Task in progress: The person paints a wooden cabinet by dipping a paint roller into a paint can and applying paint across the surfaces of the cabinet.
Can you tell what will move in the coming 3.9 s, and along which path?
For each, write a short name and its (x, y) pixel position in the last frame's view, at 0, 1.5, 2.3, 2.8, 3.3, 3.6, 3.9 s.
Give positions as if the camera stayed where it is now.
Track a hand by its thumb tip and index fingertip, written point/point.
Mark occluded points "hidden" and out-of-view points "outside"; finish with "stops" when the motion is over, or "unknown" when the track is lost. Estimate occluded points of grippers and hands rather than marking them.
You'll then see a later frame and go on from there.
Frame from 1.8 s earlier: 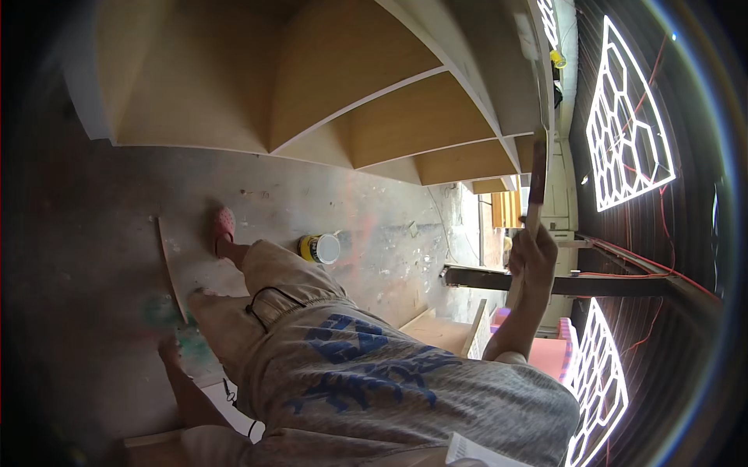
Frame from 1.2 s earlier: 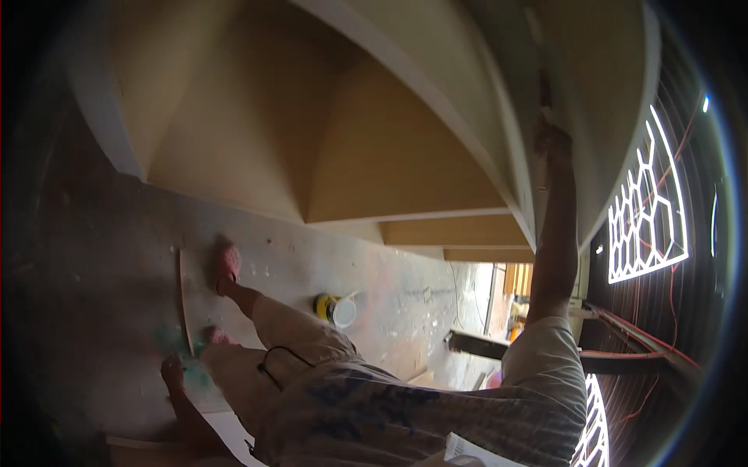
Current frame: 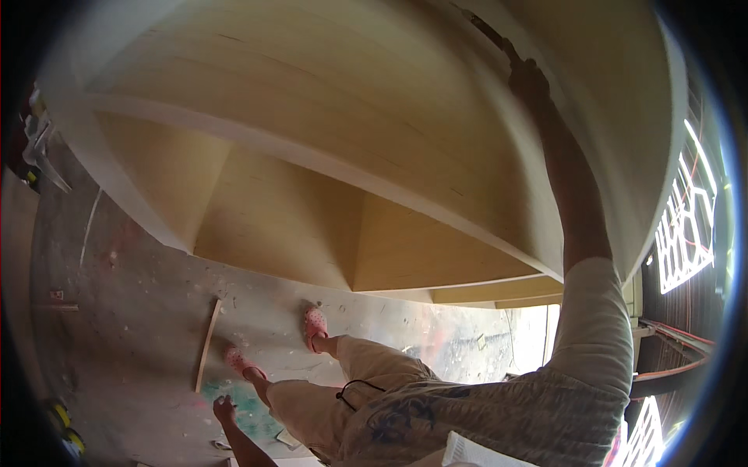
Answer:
paint roller with red grip and wooden extension handle: (483, 27) (569, 129) (521, 408) (446, 417) (423, 393) (418, 379) (418, 372)
left hand: (226, 393)/(221, 392) (265, 393)/(262, 392) (275, 355)/(270, 353) (333, 399)/(326, 390) (301, 419)/(293, 418) (338, 395)/(327, 387) (319, 409)/(305, 402)
right hand: (510, 66)/(508, 44) (572, 168)/(569, 162) (506, 458)/(516, 450) (442, 438)/(435, 440) (423, 408)/(420, 409) (421, 386)/(418, 378) (422, 373)/(419, 378)

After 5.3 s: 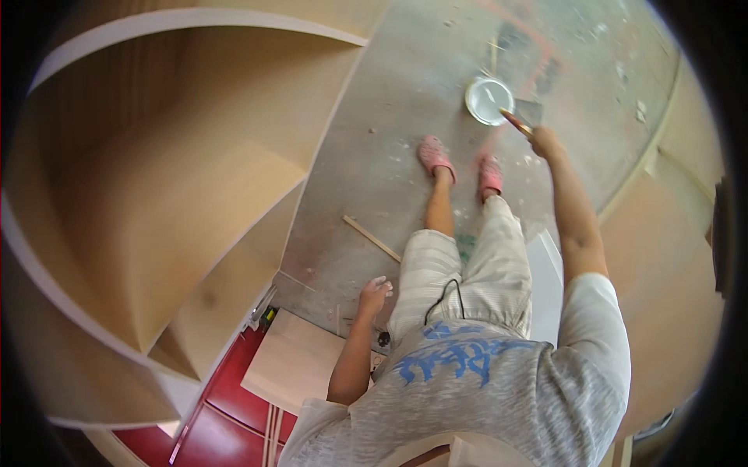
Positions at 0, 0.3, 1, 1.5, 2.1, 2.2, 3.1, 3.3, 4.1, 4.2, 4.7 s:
paint roller with red grip and wooden extension handle: (511, 118) (509, 122) (520, 132) (513, 149) (509, 143) (507, 144) (504, 190) (452, 270) (150, 400) (129, 381) (86, 322)
left hand: (389, 282)/(386, 276) (400, 281)/(396, 276) (397, 273)/(392, 267) (380, 264)/(376, 256) (370, 259)/(366, 251) (371, 260)/(367, 252) (440, 265)/(431, 240) (452, 343)/(437, 313) (322, 320)/(314, 308) (370, 307)/(369, 303) (402, 286)/(404, 284)
right hand: (535, 138)/(536, 138) (535, 143)/(533, 137) (547, 162)/(544, 155) (527, 180)/(524, 179) (514, 167)/(516, 169) (514, 170)/(518, 171) (511, 253)/(516, 248) (482, 327)/(486, 317) (199, 410)/(192, 395) (160, 396)/(153, 383) (88, 322)/(86, 315)

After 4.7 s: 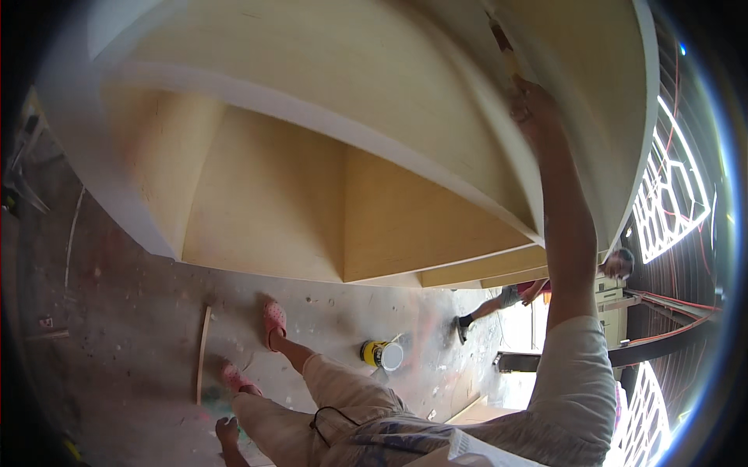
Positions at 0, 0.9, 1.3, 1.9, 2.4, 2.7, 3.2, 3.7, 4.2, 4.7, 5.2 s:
paint roller with red grip and wooden extension handle: (499, 35) (526, 157) (598, 343) (549, 350) (559, 299) (570, 214) (486, 24) (519, 59) (582, 377) (582, 267) (468, 2)
left hand: (233, 416)/(227, 416) (216, 410)/(217, 412) (187, 443)/(188, 444) (206, 430)/(202, 432) (210, 443)/(205, 438) (215, 447)/(211, 447) (207, 376)/(204, 371) (226, 408)/(223, 407) (167, 421)/(161, 412) (211, 430)/(208, 432) (217, 423)/(216, 423)
right hand: (516, 79)/(514, 80) (524, 172)/(516, 173) (543, 408)/(536, 407) (517, 408)/(507, 399) (521, 358)/(515, 342) (546, 274)/(541, 268) (486, 49)/(489, 54) (517, 95)/(516, 100) (525, 439)/(525, 425) (538, 338)/(534, 329) (465, 25)/(472, 32)

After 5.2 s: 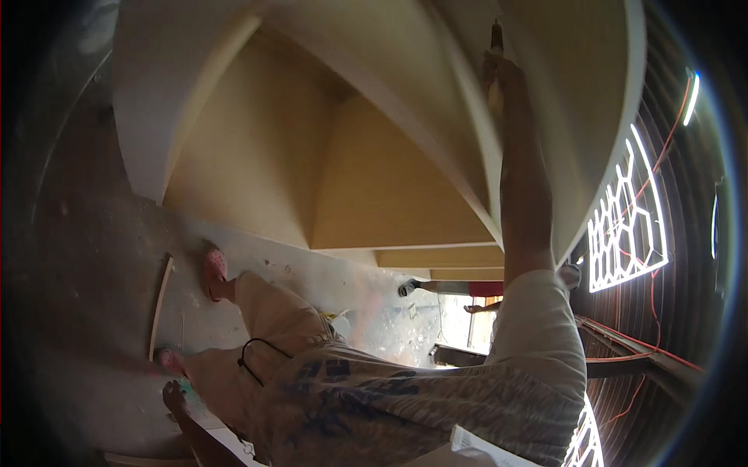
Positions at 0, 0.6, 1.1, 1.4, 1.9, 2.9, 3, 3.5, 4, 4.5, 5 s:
paint roller with red grip and wooden extension handle: (497, 36) (519, 142) (520, 375) (464, 385) (454, 347) (465, 262) (468, 263) (520, 197) (492, 41) hidden hidden
left hand: (174, 379)/(173, 379) (154, 362)/(153, 361) (261, 377)/(251, 349) (484, 373)/(476, 357) (478, 301)/(474, 304) (453, 314)/(446, 313) (445, 300)/(435, 301) (504, 195)/(504, 215) (487, 40)/(488, 36) (416, 3)/(412, 1) (407, 4)/(401, 3)
right hand: (486, 53)/(490, 61) (500, 150)/(491, 152) (452, 442)/(449, 424) (408, 444)/(407, 424) (405, 425)/(396, 413) (370, 390)/(371, 373) (372, 395)/(373, 364) (290, 397)/(294, 391) (237, 395)/(239, 393) (260, 391)/(257, 393) (264, 416)/(260, 419)

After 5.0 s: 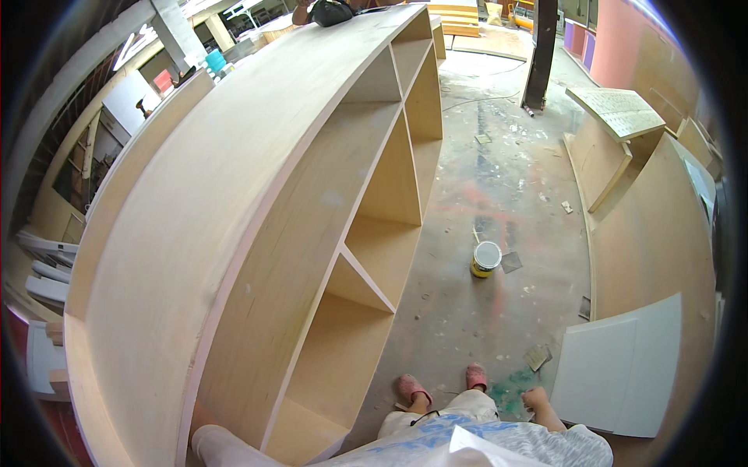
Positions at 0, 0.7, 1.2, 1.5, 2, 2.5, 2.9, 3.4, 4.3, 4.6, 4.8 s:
paint roller with red grip and wooden extension handle: hidden (203, 376) (310, 429) (204, 365) (141, 301) (178, 315) (364, 366) (446, 332) (459, 351) (439, 323) (380, 278)
left hand: (166, 317)/(169, 325) (220, 375)/(222, 390) (315, 441)/(330, 441) (208, 375)/(211, 384) (143, 304)/(138, 301) (179, 321)/(177, 335) (359, 382)/(382, 379) (416, 352)/(436, 343) (469, 361)/(470, 349) (441, 347)/(442, 339) (367, 296)/(376, 300)
right hand: (521, 393)/(524, 395) (499, 349)/(497, 342) (518, 366)/(517, 361) (512, 364)/(511, 360) (484, 372)/(486, 368) (476, 376)/(477, 372) (511, 363)/(508, 358) (507, 375)/(479, 368) (524, 388)/(508, 381) (512, 372)/(498, 367) (456, 354)/(439, 346)

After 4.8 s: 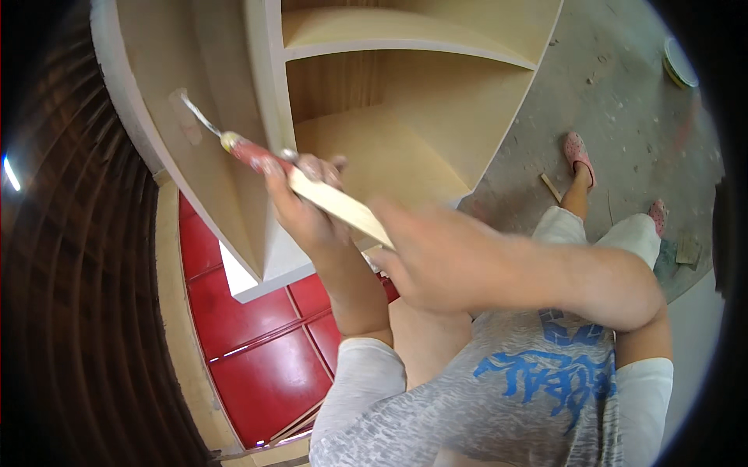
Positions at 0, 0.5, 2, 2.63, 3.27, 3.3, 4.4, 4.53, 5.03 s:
paint roller with red grip and wooden extension handle: (251, 154) (313, 158) (220, 37) (241, 141) (234, 151) (235, 155) (312, 318) (294, 285) (244, 175)
left hand: (264, 162)/(292, 153) (354, 163)/(370, 142) (549, 195)/(554, 195) (569, 224)/(573, 226) (554, 286)/(556, 287) (552, 288)/(554, 289) (568, 320)/(567, 319) (563, 308)/(564, 307) (545, 296)/(549, 296)
right hand: (384, 257)/(388, 224) (439, 241)/(438, 207) (217, 23)/(212, 22) (242, 125)/(239, 123) (240, 146)/(238, 140) (242, 147)/(241, 141) (366, 346)/(364, 331) (338, 302)/(334, 286) (252, 172)/(250, 166)

